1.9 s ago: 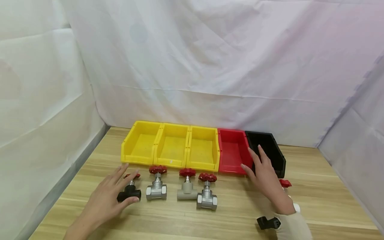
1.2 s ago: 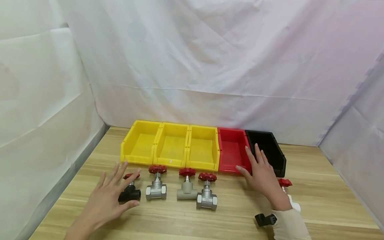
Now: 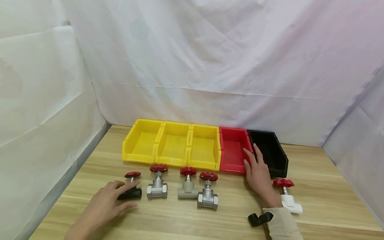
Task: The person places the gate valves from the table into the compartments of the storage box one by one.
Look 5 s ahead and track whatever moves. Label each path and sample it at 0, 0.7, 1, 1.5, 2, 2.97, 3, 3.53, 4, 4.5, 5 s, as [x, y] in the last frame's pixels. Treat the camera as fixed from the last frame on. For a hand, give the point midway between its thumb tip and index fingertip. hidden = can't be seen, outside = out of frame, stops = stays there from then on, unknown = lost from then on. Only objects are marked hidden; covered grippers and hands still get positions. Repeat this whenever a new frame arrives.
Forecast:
black gate valve with red handwheel: [131, 188] [133, 187] [132, 187] [133, 183] [131, 172] [137, 153] [138, 152] [142, 145] stops
left hand: [136, 195] [138, 197] [136, 197] [137, 193] [137, 181] [141, 161] [141, 161] [146, 153] stops

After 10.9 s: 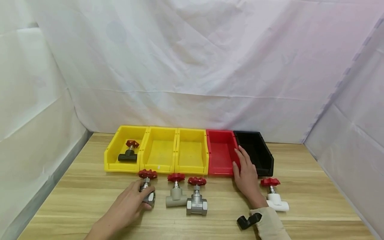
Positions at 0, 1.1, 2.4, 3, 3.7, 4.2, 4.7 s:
steel gate valve with red handwheel: [146, 189] [151, 179] [155, 155] [159, 151] [160, 149] stops
left hand: [153, 199] [158, 188] [162, 163] [166, 158] [167, 156] stops

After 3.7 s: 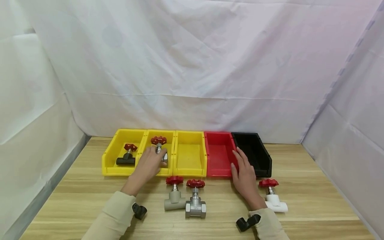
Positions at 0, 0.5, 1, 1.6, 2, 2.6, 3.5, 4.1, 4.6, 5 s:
left hand: [166, 158] [166, 158] [168, 159] [168, 161] [168, 161] [168, 162] [164, 163] [173, 181] [183, 196] [183, 202]

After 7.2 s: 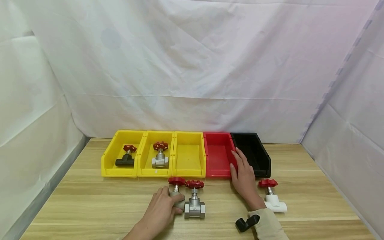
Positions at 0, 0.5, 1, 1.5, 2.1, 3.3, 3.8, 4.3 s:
gray plastic gate valve with red handwheel: [176, 197] [176, 196] [176, 195] [177, 182] [184, 171] [191, 154] stops
left hand: [184, 207] [184, 206] [184, 204] [185, 191] [192, 180] [196, 161] [197, 164] [193, 163]

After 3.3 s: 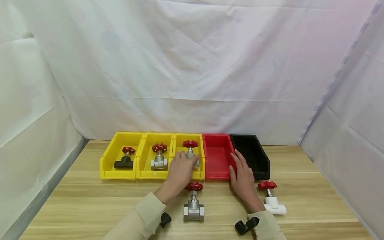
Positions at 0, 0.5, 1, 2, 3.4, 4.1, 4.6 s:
left hand: [196, 163] [196, 166] [192, 165] [193, 165] [186, 161] [174, 163] [174, 163]

